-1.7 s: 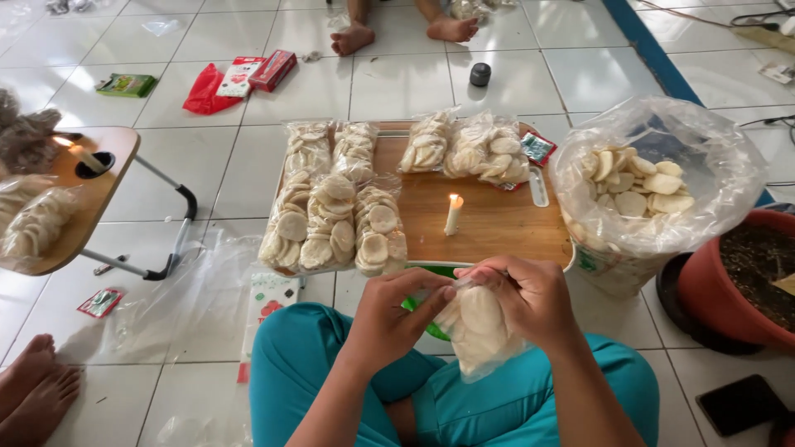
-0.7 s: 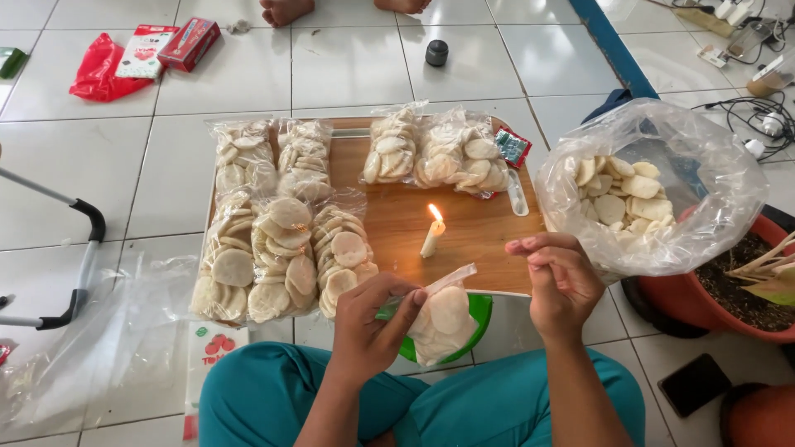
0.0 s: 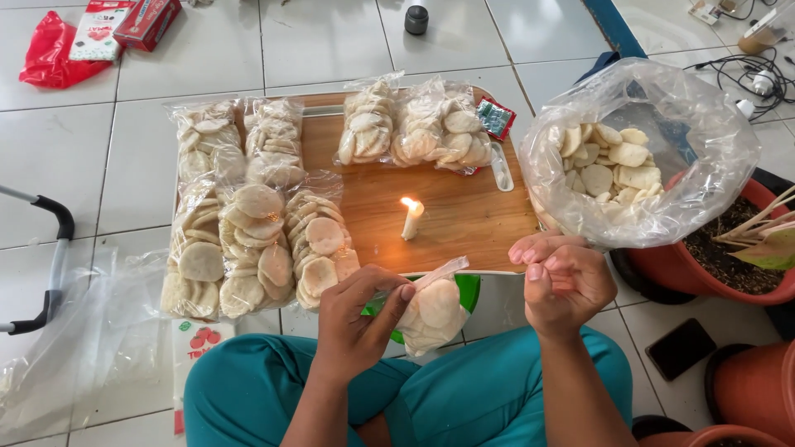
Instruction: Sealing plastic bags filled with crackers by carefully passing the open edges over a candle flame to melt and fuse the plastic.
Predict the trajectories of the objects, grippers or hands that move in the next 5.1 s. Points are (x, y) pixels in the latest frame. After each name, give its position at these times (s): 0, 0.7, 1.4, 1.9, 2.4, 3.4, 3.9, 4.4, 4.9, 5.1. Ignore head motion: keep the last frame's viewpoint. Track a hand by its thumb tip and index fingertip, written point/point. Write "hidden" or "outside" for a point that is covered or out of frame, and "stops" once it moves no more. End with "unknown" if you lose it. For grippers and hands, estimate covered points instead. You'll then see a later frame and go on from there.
small clear bag of crackers: (434, 312) (423, 305) (425, 288) (421, 293) (468, 276) (408, 292) (458, 277) (464, 273) (413, 300) (415, 321)
left hand: (411, 291)/(408, 290) (401, 281)/(402, 282) (371, 249)/(382, 265) (376, 250)/(390, 252) (429, 227)/(447, 231) (353, 243)/(373, 243) (415, 220)/(431, 224) (421, 217)/(441, 229) (356, 246)/(380, 253) (361, 266)/(377, 275)
right hand: (530, 263)/(551, 264) (446, 276)/(432, 243) (447, 229)/(440, 241) (434, 222)/(432, 231) (491, 210)/(487, 221) (420, 211)/(418, 224) (482, 201)/(477, 213) (487, 200)/(482, 211) (425, 218)/(425, 229) (429, 239)/(426, 254)

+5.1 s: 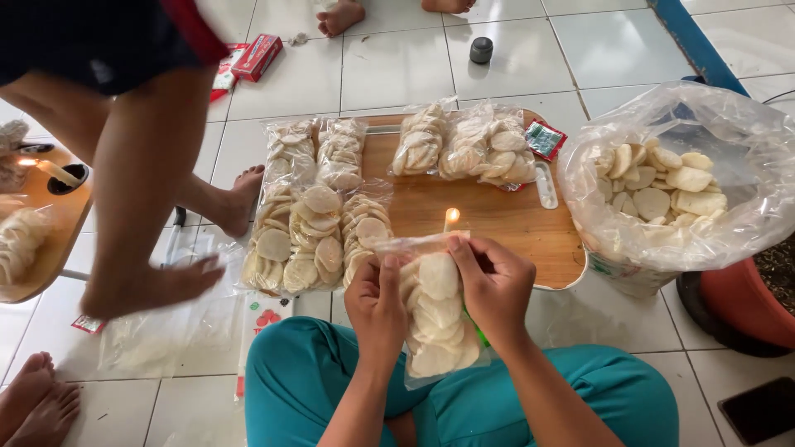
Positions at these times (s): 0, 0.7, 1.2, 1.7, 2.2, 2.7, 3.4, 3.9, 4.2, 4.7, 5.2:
small clear bag of crackers: (436, 310) (513, 369) (533, 407) (520, 405) (490, 388) (435, 382) (437, 395) (433, 385) (453, 337) (452, 323) (453, 312)
left hand: (390, 256)/(405, 267) (443, 354)/(438, 347) (502, 375)/(491, 360) (437, 384)/(435, 383) (452, 382)/(447, 380) (421, 393)/(423, 383) (403, 382)/(396, 387) (461, 369)/(436, 354) (455, 329)/(446, 323) (436, 300)/(428, 306) (428, 291)/(421, 303)
right hand: (452, 236)/(449, 249) (508, 317)/(515, 319) (520, 342)/(528, 342) (519, 345)/(524, 340) (472, 347)/(471, 337) (430, 384)/(408, 360) (454, 375)/(474, 375) (461, 361)/(464, 360) (464, 320)/(465, 326) (464, 304)/(477, 314) (484, 293)/(498, 309)

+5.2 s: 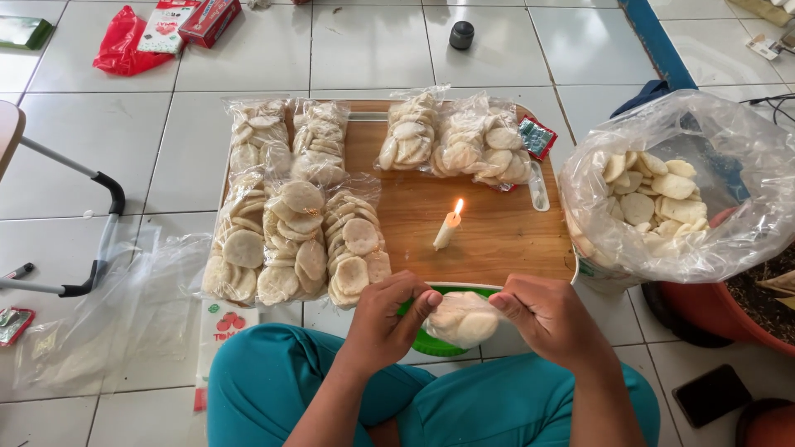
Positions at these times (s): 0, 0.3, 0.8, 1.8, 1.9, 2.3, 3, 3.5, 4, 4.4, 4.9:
small clear bag of crackers: (462, 319) (443, 322) (450, 332) (459, 320) (453, 321) (450, 325) (461, 388) (471, 393) (461, 390) (452, 382) (455, 321)
left hand: (439, 297)/(429, 309) (439, 297)/(433, 303) (460, 316)/(455, 298) (442, 290)/(443, 302) (447, 293)/(444, 305) (455, 302)/(450, 302) (468, 371)/(472, 361) (476, 384)/(483, 358) (470, 383)/(474, 358) (455, 366)/(475, 314) (422, 292)/(423, 254)
right hand: (495, 299)/(505, 315) (448, 319)/(453, 297) (456, 307)/(459, 312) (489, 305)/(493, 322) (483, 307)/(488, 304) (455, 304)/(456, 299) (445, 344)/(480, 345) (487, 353)/(465, 320) (485, 337)/(485, 328) (512, 312)/(497, 289) (486, 295)/(473, 296)

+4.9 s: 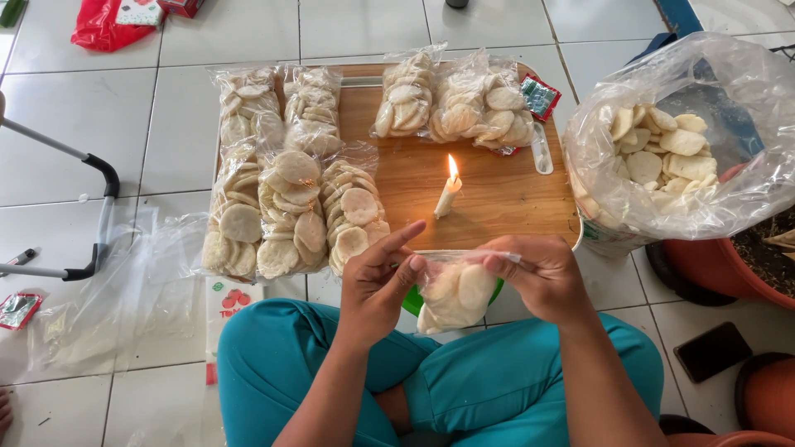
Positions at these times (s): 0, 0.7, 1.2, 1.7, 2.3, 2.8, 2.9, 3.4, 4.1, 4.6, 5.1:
small clear bag of crackers: (456, 291) (452, 260) (451, 253) (474, 236) (485, 242) (505, 333) (511, 329) (619, 298) (474, 88) (447, 86) (454, 90)
left hand: (422, 263)/(421, 224) (409, 233)/(418, 249) (403, 224)/(415, 242) (430, 197)/(437, 217) (430, 195)/(433, 212) (481, 298)/(474, 296) (488, 310)/(480, 309) (477, 347)/(468, 372) (495, 355)/(467, 388) stops
right hand: (487, 263)/(474, 265) (475, 205)/(472, 210) (467, 191)/(464, 200) (499, 173)/(492, 183) (505, 178)/(497, 187) (496, 294)/(497, 289) (512, 300)/(513, 294) (689, 252)/(684, 244) (509, 12)/(509, 24) (486, 36)/(491, 49) (606, 108)/(608, 106)

